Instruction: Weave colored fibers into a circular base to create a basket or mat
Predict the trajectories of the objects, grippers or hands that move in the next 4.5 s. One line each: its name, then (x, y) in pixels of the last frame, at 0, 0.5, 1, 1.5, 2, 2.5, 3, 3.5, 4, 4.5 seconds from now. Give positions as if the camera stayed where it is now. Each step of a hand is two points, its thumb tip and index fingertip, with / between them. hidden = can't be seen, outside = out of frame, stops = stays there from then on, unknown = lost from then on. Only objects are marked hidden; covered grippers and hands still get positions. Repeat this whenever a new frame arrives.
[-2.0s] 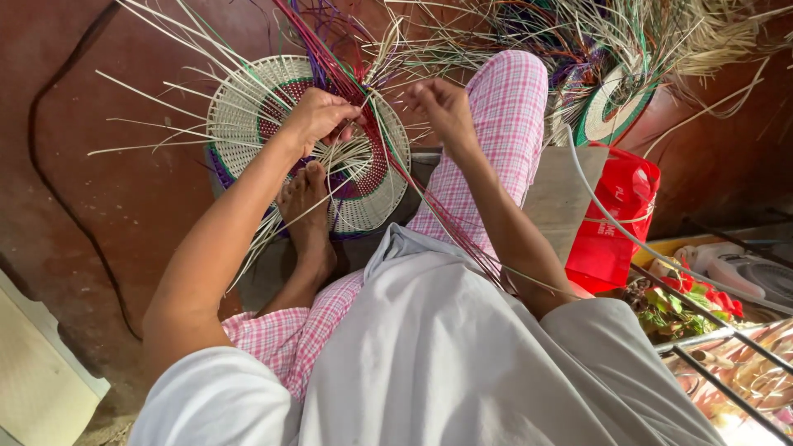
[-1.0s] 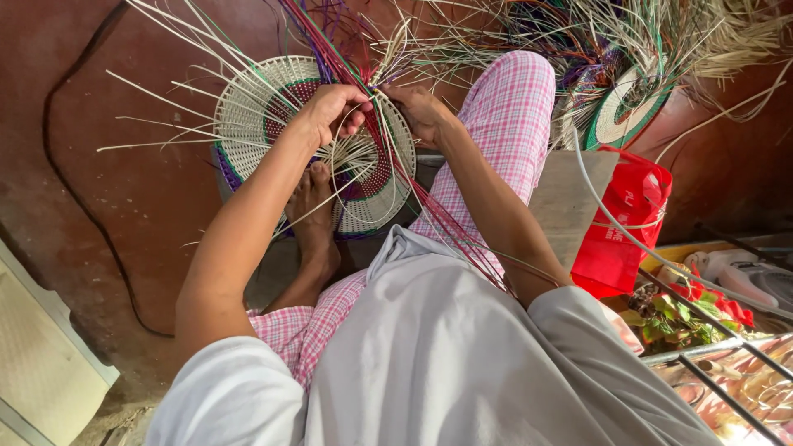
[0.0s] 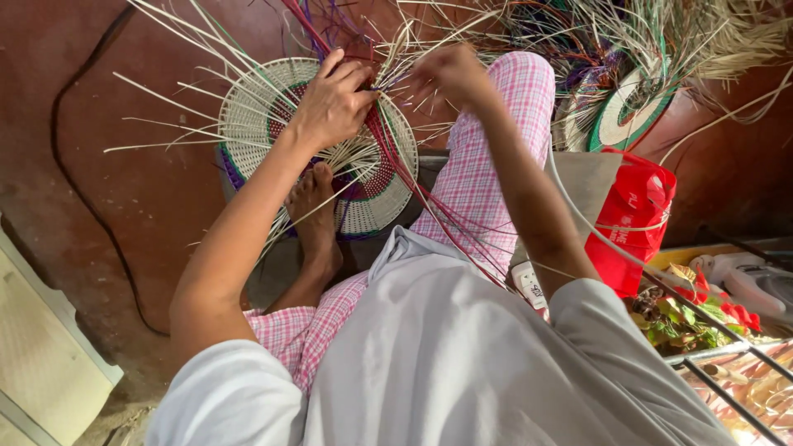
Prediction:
left hand: (367, 106)/(376, 97) (369, 105)/(371, 99) (380, 95)/(365, 94) (371, 95)/(352, 92) (374, 96)/(355, 92) (372, 87)/(353, 90) (379, 97)/(360, 88) (376, 97)/(358, 82) (373, 102)/(363, 85) (377, 101)/(358, 66)
right hand: (427, 61)/(419, 73) (392, 74)/(387, 77) (353, 146)/(345, 155) (386, 99)/(377, 94) (383, 89)/(383, 89) (421, 19)/(425, 35) (308, 238)/(314, 244) (391, 97)/(380, 94) (387, 101)/(378, 98) (384, 101)/(378, 93)

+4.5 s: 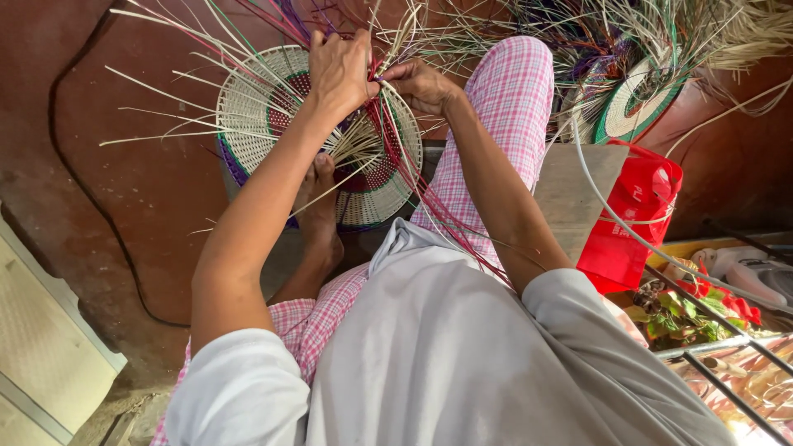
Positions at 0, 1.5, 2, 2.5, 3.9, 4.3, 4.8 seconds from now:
left hand: (380, 91)/(361, 54) (383, 85)/(356, 84) (287, 184)/(278, 192) (300, 200)/(290, 206) outside/(298, 5) (355, 88)/(354, 93) (357, 106)/(357, 98)
right hand: (388, 90)/(382, 82) (310, 242)/(314, 242) (346, 143)/(333, 140) (353, 104)/(350, 99) (365, 96)/(368, 88) (373, 115)/(377, 115) (362, 90)/(357, 97)

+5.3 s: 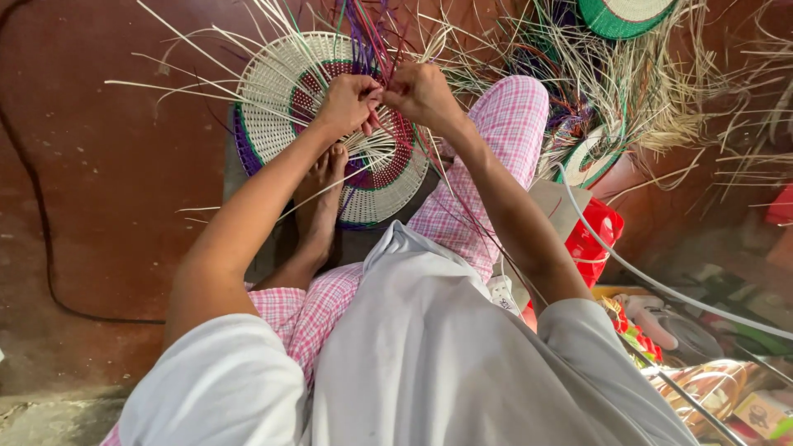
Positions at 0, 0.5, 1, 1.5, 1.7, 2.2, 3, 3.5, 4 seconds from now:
left hand: (380, 101)/(384, 106) (388, 105)/(388, 95) (390, 96)/(386, 96) (397, 111)/(394, 88) (393, 99)/(395, 95) (395, 101)/(395, 82) (396, 99)/(392, 81) (400, 98)/(396, 91) (398, 93)/(393, 84)
right hand: (383, 93)/(391, 101) (396, 100)/(399, 114) (385, 86)/(395, 94) (405, 98)/(405, 103) (397, 84)/(398, 87) (404, 112)/(408, 118) (414, 114)/(413, 118) (409, 88)/(410, 96) (408, 103)/(412, 108)

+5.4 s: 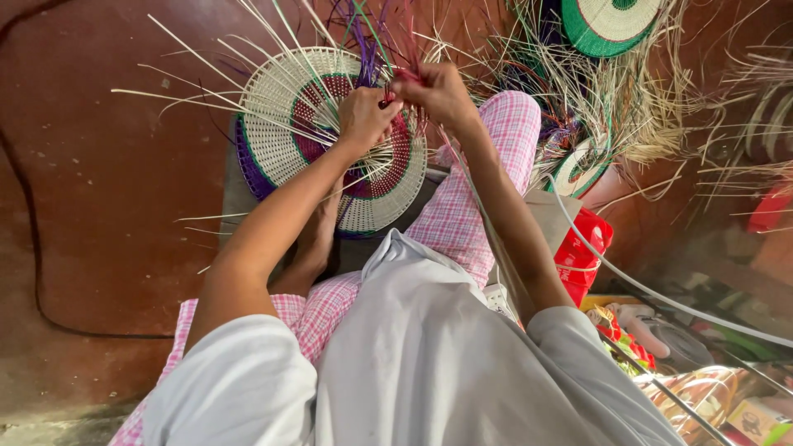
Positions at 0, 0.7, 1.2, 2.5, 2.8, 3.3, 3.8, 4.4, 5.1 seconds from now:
round woven basket with colored fibers: (331, 141) (335, 147) (332, 141) (348, 165) stops
left hand: (396, 107)/(392, 116) (397, 82)/(383, 84) outside (457, 47)/outside (482, 32)/(481, 11) (496, 2)/outside outside (472, 18)/outside outside
right hand: (399, 97)/(402, 96) (407, 107)/(425, 109) (465, 140)/(477, 144) (445, 3)/(433, 32) outside outside (466, 8)/outside (460, 6)/(441, 15) (431, 45)/(420, 62)

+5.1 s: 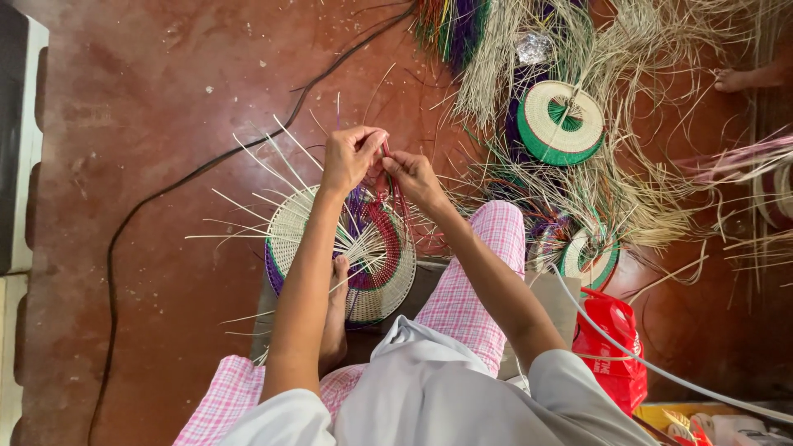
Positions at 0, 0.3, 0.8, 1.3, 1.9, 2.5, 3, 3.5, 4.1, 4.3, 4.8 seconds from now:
left hand: (384, 135)/(387, 134) (371, 146)/(371, 153) (373, 221)/(390, 195) (393, 232)/(398, 227) (394, 245)/(397, 240) (368, 214)/(364, 203) (369, 211)/(369, 205) (381, 215)/(380, 212) (363, 228)/(365, 201) (382, 223)/(391, 195) (344, 173)/(349, 187)
right hand: (378, 164)/(375, 174) (384, 162)/(380, 136) (389, 164)/(389, 158) (390, 192)/(389, 186) (374, 210)/(377, 210) (373, 215)/(374, 213) (373, 214)/(375, 211) (398, 217)/(385, 205) (445, 205)/(446, 200) (411, 210)/(401, 192) (396, 216)/(385, 213)

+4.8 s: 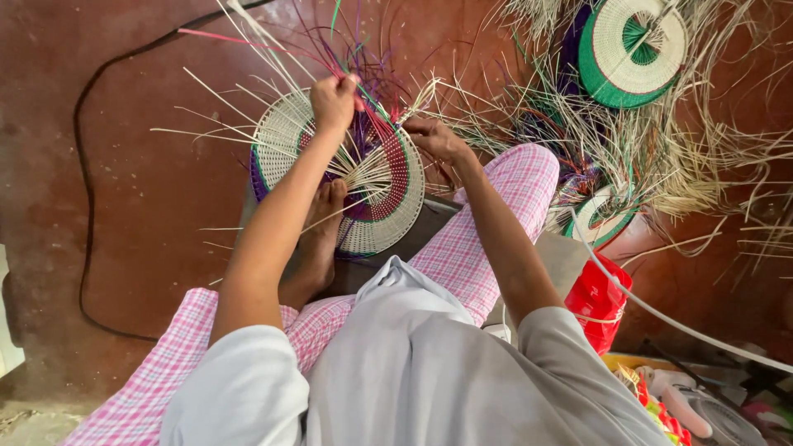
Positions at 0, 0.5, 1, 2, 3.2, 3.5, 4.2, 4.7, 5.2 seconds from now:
round woven basket with colored fibers: (338, 172) (343, 171) (344, 168) (338, 176) (753, 1) outside (471, 223) (399, 240) (433, 268)
left hand: (352, 75)/(356, 95) (309, 36)/(318, 36) (297, 9)/(307, 14) (302, 106)/(290, 98) (581, 36)/(586, 28) (562, 127)/(563, 128) (318, 199)/(334, 189) (435, 151)/(429, 116) (498, 197)/(502, 188)
right hand: (408, 139)/(395, 133) (403, 142)/(395, 136) (394, 142)/(395, 146) (437, 159)/(439, 144) outside outside (592, 180)/(590, 152) (481, 164)/(475, 128) (527, 213)/(544, 175)

